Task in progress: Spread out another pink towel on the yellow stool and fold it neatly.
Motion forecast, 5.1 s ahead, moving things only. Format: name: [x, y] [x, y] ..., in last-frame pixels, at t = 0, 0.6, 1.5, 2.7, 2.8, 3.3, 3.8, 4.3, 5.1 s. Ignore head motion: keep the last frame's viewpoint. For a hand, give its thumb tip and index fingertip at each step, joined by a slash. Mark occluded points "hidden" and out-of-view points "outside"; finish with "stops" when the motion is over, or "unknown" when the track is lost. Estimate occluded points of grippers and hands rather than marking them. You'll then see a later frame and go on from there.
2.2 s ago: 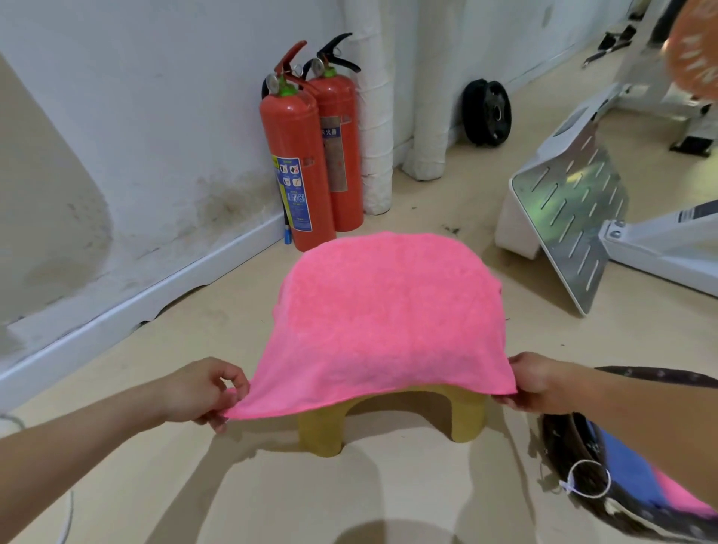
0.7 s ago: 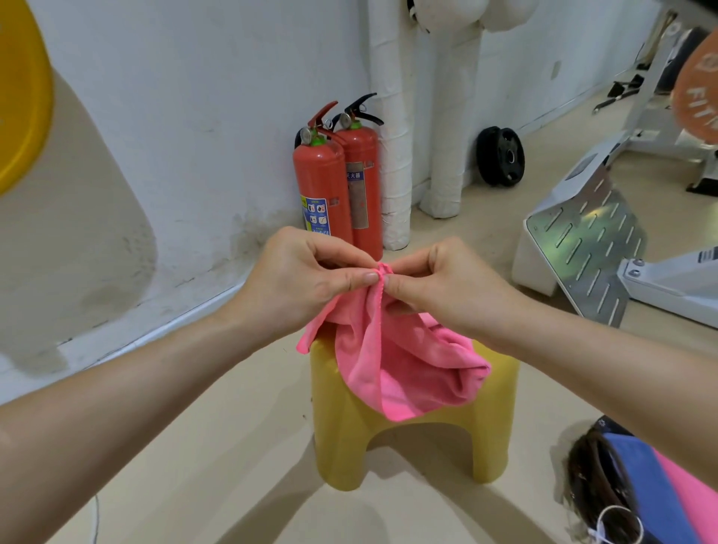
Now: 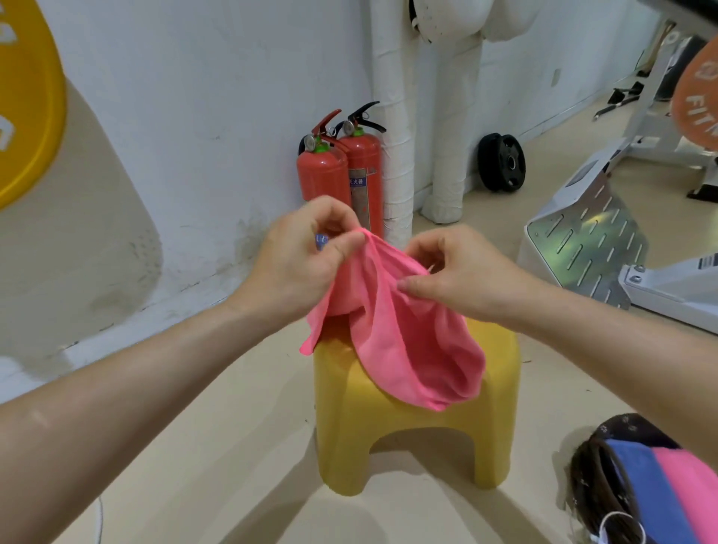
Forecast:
pink towel: [398, 325] [363, 247] [389, 265] [415, 335] [415, 338] stops
left hand: [361, 233]/[362, 235] [242, 101]/[245, 99] [279, 160]/[282, 160] [319, 395]/[320, 391] [320, 401]/[322, 398] [341, 400]/[309, 397] [339, 438]/[332, 413] [318, 441]/[321, 407] [317, 396]/[329, 401]
right hand: [399, 285]/[396, 279] [520, 196]/[514, 183] [518, 205]/[518, 202] [516, 373]/[538, 363] [523, 380]/[533, 369] [517, 394]/[531, 376] [490, 356]/[535, 350] [323, 434]/[319, 407] [343, 418]/[333, 407]

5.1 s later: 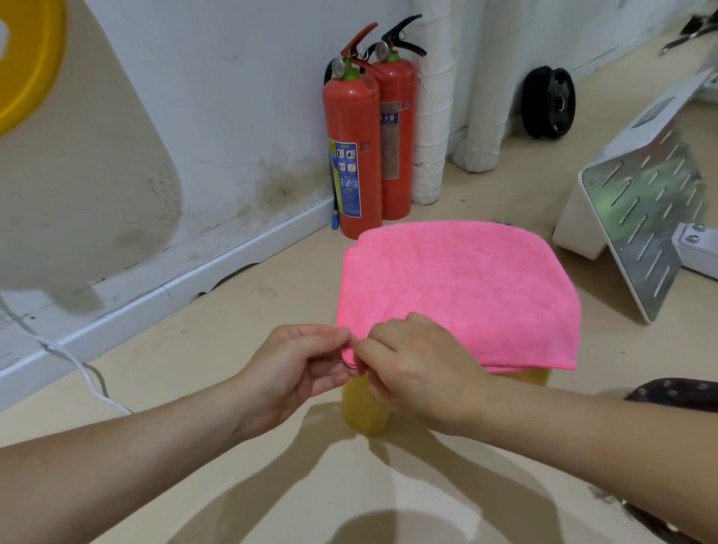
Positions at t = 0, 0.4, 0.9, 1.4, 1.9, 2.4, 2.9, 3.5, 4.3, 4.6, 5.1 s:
pink towel: [460, 292] [454, 290] [436, 296] [446, 276] [461, 308] [424, 285] [420, 284] [433, 283] [485, 255] [490, 255] [504, 248]
left hand: [351, 341]/[364, 347] [352, 346]/[356, 332] [325, 370]/[330, 364] [441, 340]/[449, 321] [376, 331]/[387, 337] [341, 258]/[352, 262] [344, 249]/[354, 248] [370, 259]/[367, 256] [409, 279]/[382, 280] [383, 271]/[389, 275] [401, 258]/[414, 240]
right hand: [377, 365]/[367, 354] [373, 380]/[398, 346] [473, 361]/[467, 344] [521, 344]/[519, 342] [573, 293]/[569, 293] [515, 214]/[511, 223] [516, 229]/[511, 226] [510, 249]/[520, 251] [413, 297]/[403, 267] [410, 290]/[402, 258] [414, 256]/[407, 267]

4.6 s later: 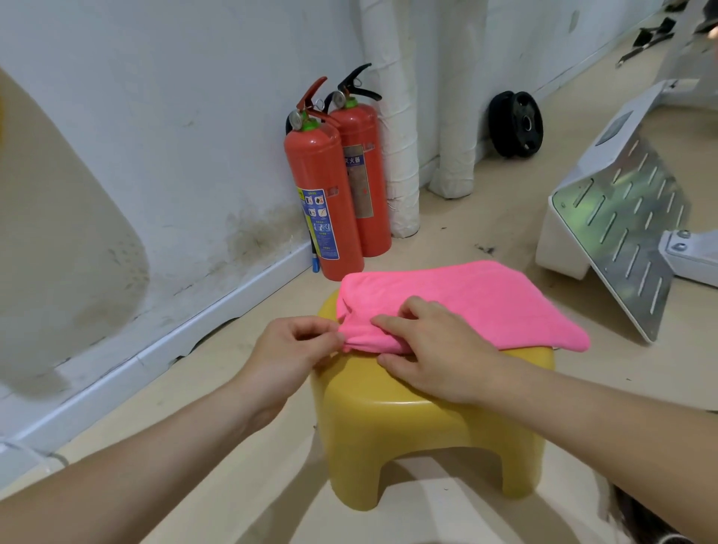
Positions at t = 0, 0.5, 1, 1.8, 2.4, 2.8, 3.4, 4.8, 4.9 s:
pink towel: [458, 305] [470, 298] [476, 298] [460, 304] [405, 326] [409, 326] [417, 325] [388, 341] [383, 343]
left hand: [344, 336]/[352, 339] [363, 319]/[374, 298] [369, 307]/[367, 298] [357, 349]/[363, 335] [327, 342]/[333, 349] [357, 338]/[346, 295] [334, 337]/[318, 295] [375, 290]/[374, 264] [379, 292]/[382, 253]
right hand: [377, 353]/[368, 315] [376, 316]/[372, 326] [379, 312]/[412, 338] [382, 349]/[378, 332] [468, 297]/[462, 289] [458, 303]/[474, 262] [493, 308]/[519, 300] [374, 291]/[370, 303] [372, 260]/[376, 288]

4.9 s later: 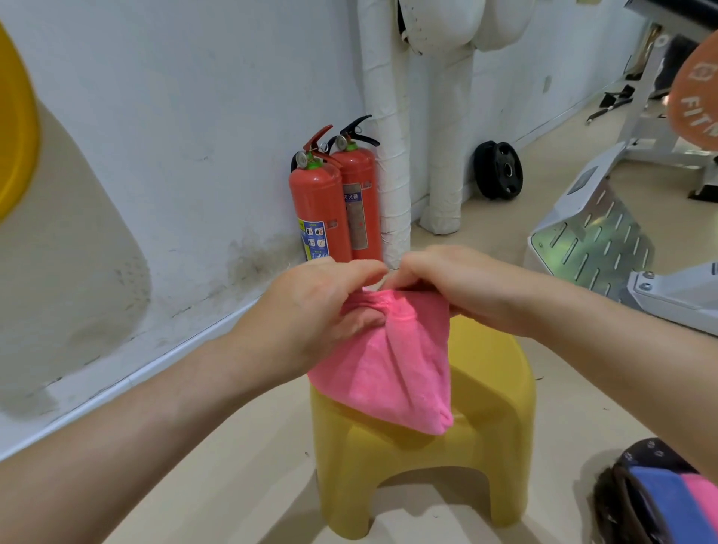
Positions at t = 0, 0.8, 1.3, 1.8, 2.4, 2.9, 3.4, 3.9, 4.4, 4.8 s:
pink towel: [387, 359] [372, 335] [406, 372] [412, 389] [403, 360] [406, 357] [410, 355] [415, 373] [442, 347] [582, 400]
left hand: [385, 314]/[387, 281] [363, 274]/[352, 230] [357, 376]/[352, 340] [398, 434]/[402, 376] [395, 405]/[384, 402] [384, 344]/[377, 355] [384, 321]/[371, 318] [389, 352]/[371, 346] [429, 278]/[420, 291] [542, 285]/[522, 318]
right hand: [380, 286]/[382, 311] [352, 285]/[363, 293] [406, 330]/[413, 319] [389, 336]/[385, 332] [410, 428]/[416, 399] [428, 346]/[426, 344] [419, 338]/[421, 317] [424, 357]/[395, 343] [438, 355]/[428, 351] [560, 366]/[547, 378]

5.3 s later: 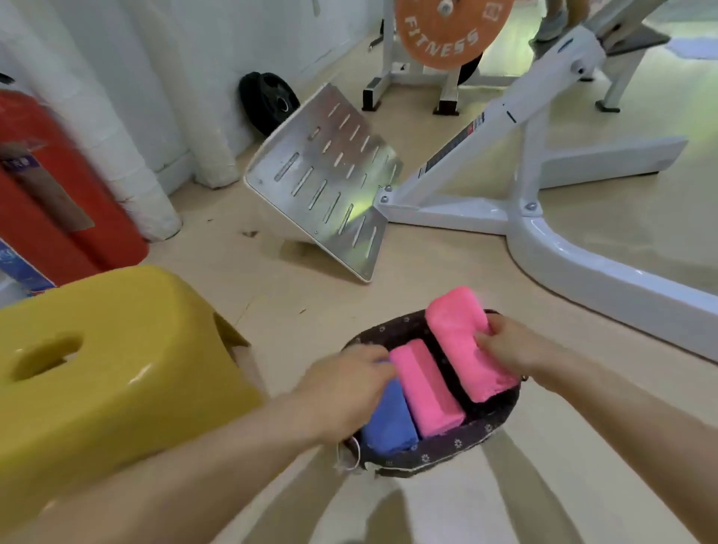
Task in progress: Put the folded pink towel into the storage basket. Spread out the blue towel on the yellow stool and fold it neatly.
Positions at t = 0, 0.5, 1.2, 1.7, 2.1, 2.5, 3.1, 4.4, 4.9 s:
pink towel: [469, 342] [451, 365] [452, 362] [454, 363] [452, 364] [450, 356] [459, 359] stops
left hand: [376, 378]/[393, 371] [433, 405]/[433, 379] [434, 399]/[429, 375] [429, 406]/[430, 369] [417, 403]/[427, 372] [417, 408]/[431, 406] [672, 343]/outside outside outside
right hand: [478, 335]/[474, 337] [469, 361]/[471, 352] [430, 373]/[435, 342] [474, 374]/[460, 341] [467, 378]/[452, 345] [448, 381]/[436, 352] outside outside outside

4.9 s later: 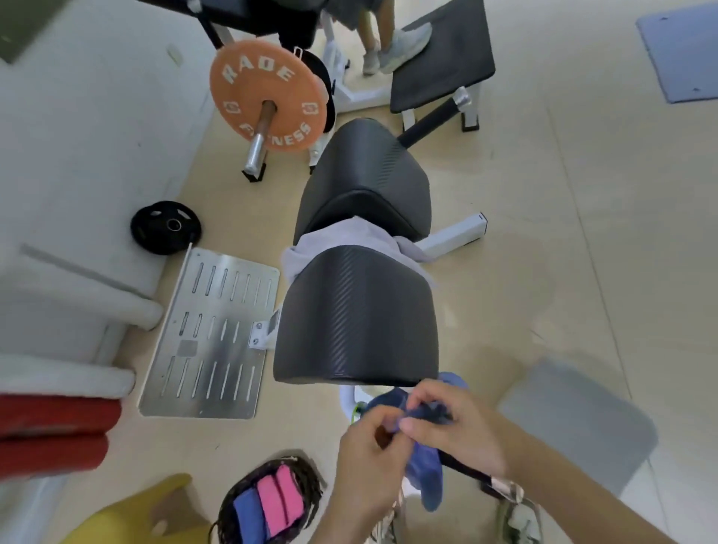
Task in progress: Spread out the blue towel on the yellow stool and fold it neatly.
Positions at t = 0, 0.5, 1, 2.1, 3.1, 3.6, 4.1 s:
blue towel: [417, 437] [363, 523] outside outside outside [135, 542] [133, 525]
left hand: [407, 428]/[414, 435] [331, 537]/[312, 486] unknown
right hand: [396, 427]/[408, 421] [338, 483]/[338, 486] unknown

